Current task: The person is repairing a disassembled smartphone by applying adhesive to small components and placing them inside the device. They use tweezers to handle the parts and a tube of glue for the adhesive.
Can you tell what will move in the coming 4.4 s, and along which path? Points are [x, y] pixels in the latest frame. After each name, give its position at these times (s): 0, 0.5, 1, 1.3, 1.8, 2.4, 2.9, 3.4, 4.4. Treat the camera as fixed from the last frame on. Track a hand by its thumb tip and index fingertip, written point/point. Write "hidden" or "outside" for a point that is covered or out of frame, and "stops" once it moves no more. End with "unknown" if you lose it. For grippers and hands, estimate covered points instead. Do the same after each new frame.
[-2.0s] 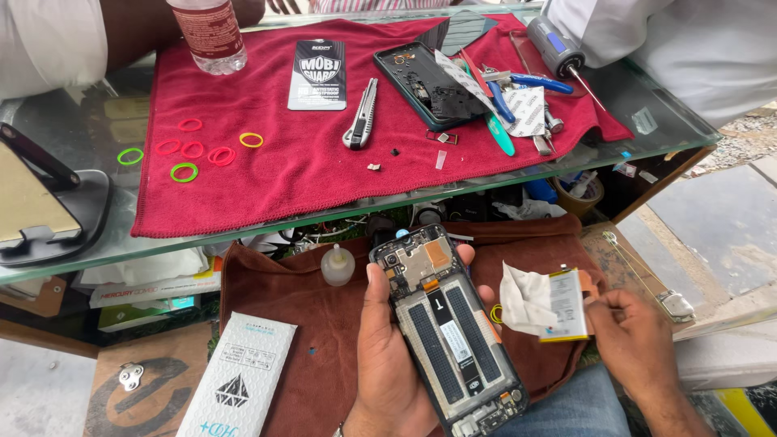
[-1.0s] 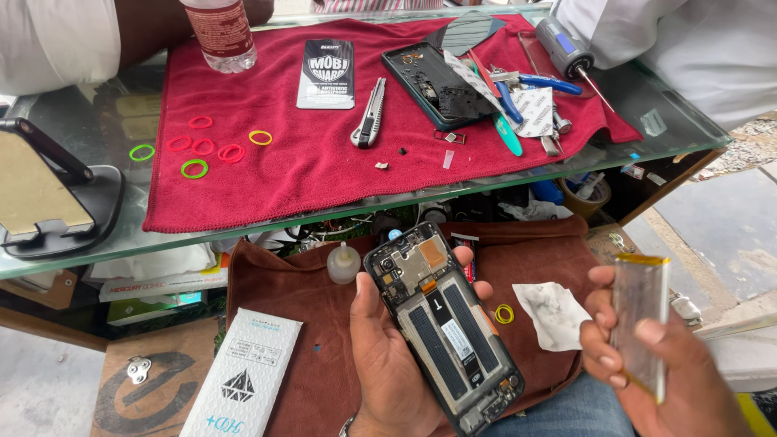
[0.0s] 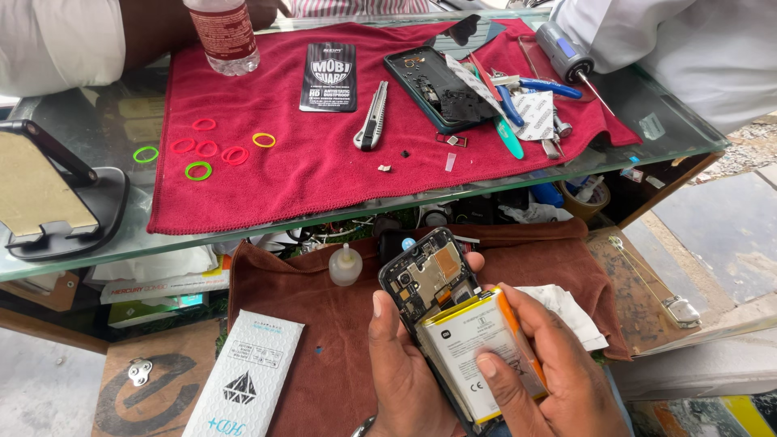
opened smartphone chassis: [452, 325] [455, 327] [457, 328] [460, 329] [449, 317] [468, 310] [471, 317] [488, 331] [513, 340]
white phone battery with yellow edges: [481, 357] [475, 353] [479, 355] [481, 358] [466, 335] [482, 330] [481, 337] [494, 357] [511, 370]
left hand: [371, 296]/[453, 259] [379, 300]/[460, 263] [449, 332]/[453, 264] [468, 353]/[473, 261] [449, 309]/[442, 257] [488, 309]/[470, 274] [499, 314]/[471, 274] [524, 339]/[483, 273] [539, 359]/[515, 288]
right hand: [485, 357]/[503, 292] [496, 342]/[498, 292] [497, 324]/[494, 303] [498, 325]/[498, 310] [489, 355]/[475, 325] [526, 341]/[501, 319] [518, 337]/[503, 324] [554, 321]/[519, 297] [544, 318]/[514, 298]

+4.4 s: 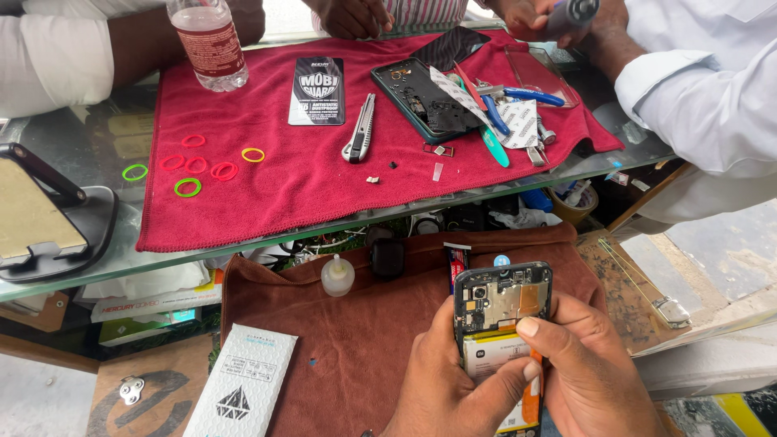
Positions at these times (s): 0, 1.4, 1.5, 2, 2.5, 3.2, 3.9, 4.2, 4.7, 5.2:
opened smartphone chassis: [501, 346] [393, 347] [392, 349] [398, 342] [399, 331] [402, 304] stops
white phone battery with yellow edges: [500, 376] [383, 387] [384, 383] [393, 378] hidden hidden hidden hidden [363, 383] [363, 383]
small clear adhesive strip: [437, 171] hidden hidden [437, 167] [455, 288] [497, 331] [494, 335] [495, 333] [518, 349] [522, 360]
left hand: [526, 365]/[502, 295] [406, 349]/[387, 340] [401, 342]/[380, 327] [410, 327]/[386, 322] [448, 306]/[455, 289] [487, 343]/[495, 340] [484, 346]/[489, 342] [484, 349]/[488, 340] [519, 360]/[512, 334] [520, 375]/[512, 351]
right hand: [532, 323]/[503, 304] [367, 192]/[368, 178] [395, 170]/[390, 150] [436, 182]/[440, 157] [483, 285]/[469, 270] [514, 341]/[511, 324] [502, 352]/[503, 332] [507, 356]/[505, 333] [534, 357]/[519, 341] [541, 361]/[520, 357]

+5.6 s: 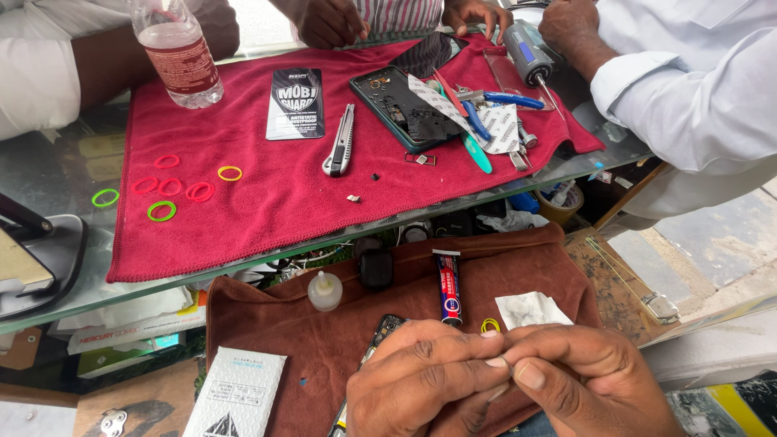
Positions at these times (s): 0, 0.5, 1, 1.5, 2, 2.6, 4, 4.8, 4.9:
small clear adhesive strip: [510, 373] [508, 372] [459, 350] [481, 352] [510, 380] [511, 383] [508, 378] [418, 319] [422, 318]
left hand: [502, 388]/[495, 368] [507, 388]/[504, 361] [467, 364]/[459, 337] [494, 375]/[478, 332] [508, 390]/[500, 371] [509, 398]/[498, 377] [514, 401]/[506, 363] [415, 341]/[404, 310] [416, 340]/[409, 308]
right hand: [533, 366]/[507, 363] [523, 367]/[505, 365] [536, 328]/[526, 334] [529, 333]/[519, 320] [531, 378]/[512, 372] [528, 377]/[510, 380] [525, 375]/[496, 376] [537, 309]/[536, 292] [534, 295]/[533, 299]

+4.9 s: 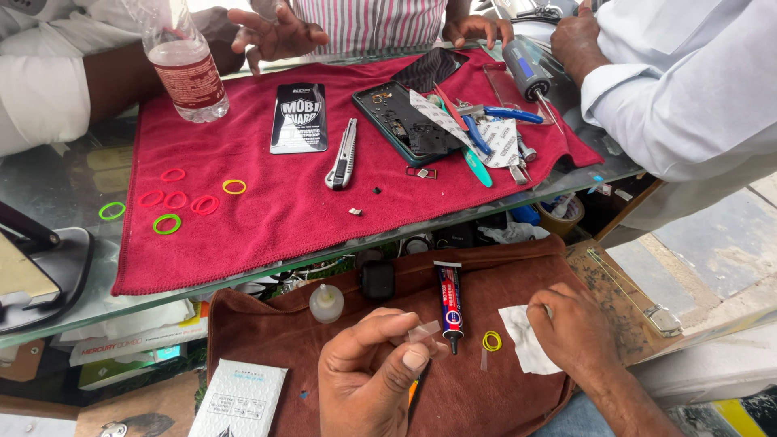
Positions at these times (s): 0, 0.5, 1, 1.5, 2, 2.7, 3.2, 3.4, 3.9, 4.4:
small clear adhesive strip: [424, 331] [422, 320] [409, 325] [426, 316] [476, 337] [488, 319] [483, 315] [480, 314] [480, 318] [474, 319]
red tweezers: [450, 108] [450, 108] [426, 94] [487, 275] [508, 363] [511, 346] [507, 346] [503, 345] [502, 349] [492, 348]
left hand: [418, 353]/[411, 321] [414, 340]/[409, 311] [404, 338]/[400, 314] [430, 343]/[419, 315] [475, 370]/[468, 340] [475, 359]/[461, 320] [474, 348]/[456, 310] [471, 347]/[456, 311] stops
right hand: [535, 307]/[534, 311] [449, 85]/[449, 88] [437, 103]/[460, 97] [504, 293]/[490, 270] [510, 376]/[514, 347] [512, 359]/[515, 334] [507, 357]/[508, 333] [504, 360]/[506, 334] [505, 362]/[499, 338] [492, 369]/[493, 339]

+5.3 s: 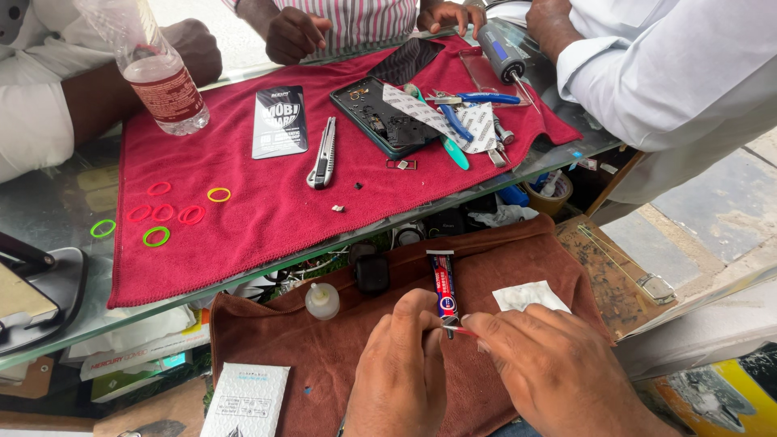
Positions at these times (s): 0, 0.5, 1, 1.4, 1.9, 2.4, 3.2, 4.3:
red tweezers: [465, 331] [463, 334] [461, 339] [468, 342] [460, 339] [477, 341] [470, 337] [481, 341]
left hand: [437, 334]/[432, 295] [439, 329]/[422, 314] [440, 324]/[415, 325] [440, 325]/[414, 334] [436, 320]/[412, 305] [441, 320]/[445, 311] [450, 323]/[453, 312] [429, 315]/[438, 308]
right hand: [497, 352]/[474, 319] [481, 355]/[471, 327] [470, 345]/[480, 336] [463, 358]/[463, 339] [460, 351]/[453, 335] [470, 350]/[462, 327] [482, 339]/[465, 329] [472, 350]/[464, 318]

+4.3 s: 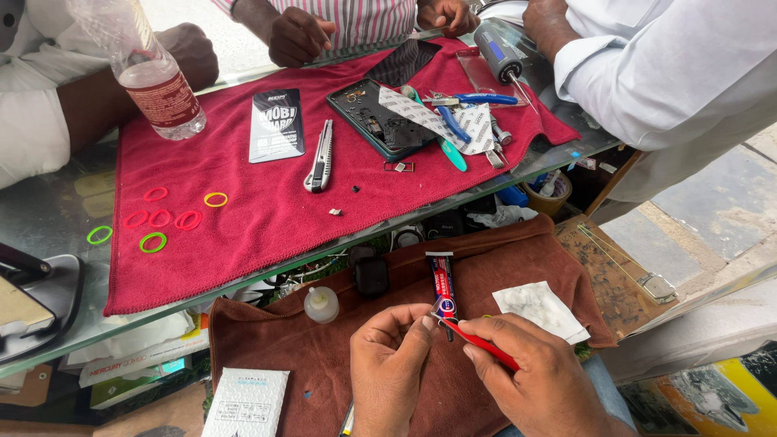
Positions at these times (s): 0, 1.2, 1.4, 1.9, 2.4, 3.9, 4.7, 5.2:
red tweezers: [478, 344] [461, 336] [476, 348] [475, 350] [478, 347] [466, 335] [467, 341] [471, 343]

